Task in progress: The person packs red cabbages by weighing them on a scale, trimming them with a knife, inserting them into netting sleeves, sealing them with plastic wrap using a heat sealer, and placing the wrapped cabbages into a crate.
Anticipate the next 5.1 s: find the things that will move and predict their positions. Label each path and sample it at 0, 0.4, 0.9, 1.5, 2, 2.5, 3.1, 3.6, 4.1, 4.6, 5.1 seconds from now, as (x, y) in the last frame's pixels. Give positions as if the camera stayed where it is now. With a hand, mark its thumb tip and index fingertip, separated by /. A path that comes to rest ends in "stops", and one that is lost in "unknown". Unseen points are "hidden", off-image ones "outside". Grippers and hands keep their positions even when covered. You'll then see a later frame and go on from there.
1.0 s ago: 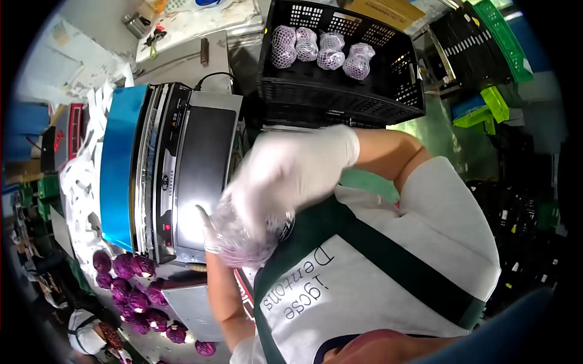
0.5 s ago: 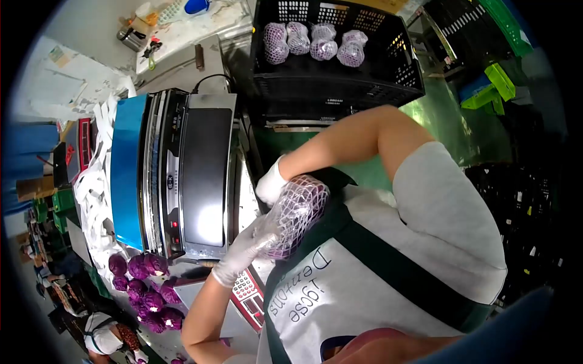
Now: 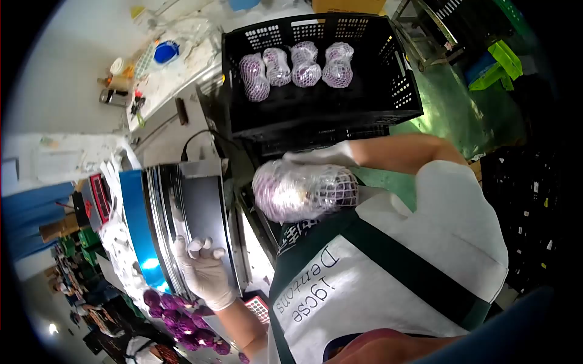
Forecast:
netted, wrapped cabbage pack: (302, 191) (372, 65) (352, 63) hidden hidden hidden hidden hidden hidden hidden hidden
smooth red cabbage: hidden hidden (201, 319) (201, 319) (196, 322) (218, 340) (228, 333) (227, 331) (227, 331) (227, 328) (233, 320)
loose-leafed red cabbage: hidden hidden (187, 325) (187, 325) (187, 325) (187, 325) (184, 324) (186, 326) (200, 352) (231, 357) (246, 348)
left hand: (184, 259)/(180, 230) (276, 145)/(275, 138) (265, 204)/(254, 195) (230, 343)/(225, 341) (193, 325)/(191, 323) (221, 349)/(208, 345) (180, 326)/(180, 331) (185, 327)/(182, 332) (202, 363)/(193, 352) outside/(227, 357) (243, 352)/(251, 355)
right hand: (284, 161)/(277, 176) (375, 56)/(383, 63) (275, 59)/(278, 43) (201, 312)/(192, 312) (213, 328)/(211, 328) (220, 349)/(205, 336) (230, 341)/(212, 333) (225, 337)/(207, 331) (198, 349)/(179, 345) (218, 358)/(210, 355) (234, 338)/(212, 336)

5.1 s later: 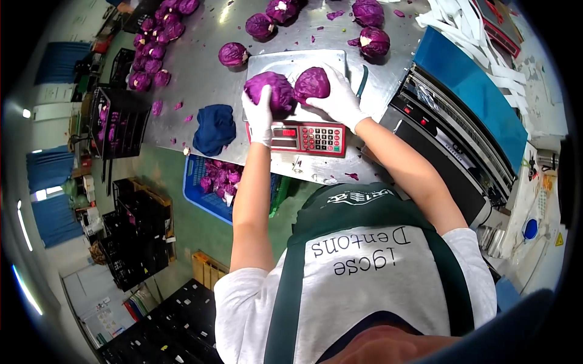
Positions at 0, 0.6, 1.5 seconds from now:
smooth red cabbage: (312, 86) (348, 86) (331, 38)
left hand: (265, 87)/(248, 86) (205, 128)/(204, 123) (243, 108)/(231, 101)
right hand: (307, 101)/(323, 64) (336, 95)/(355, 68) (312, 40)/(336, 23)

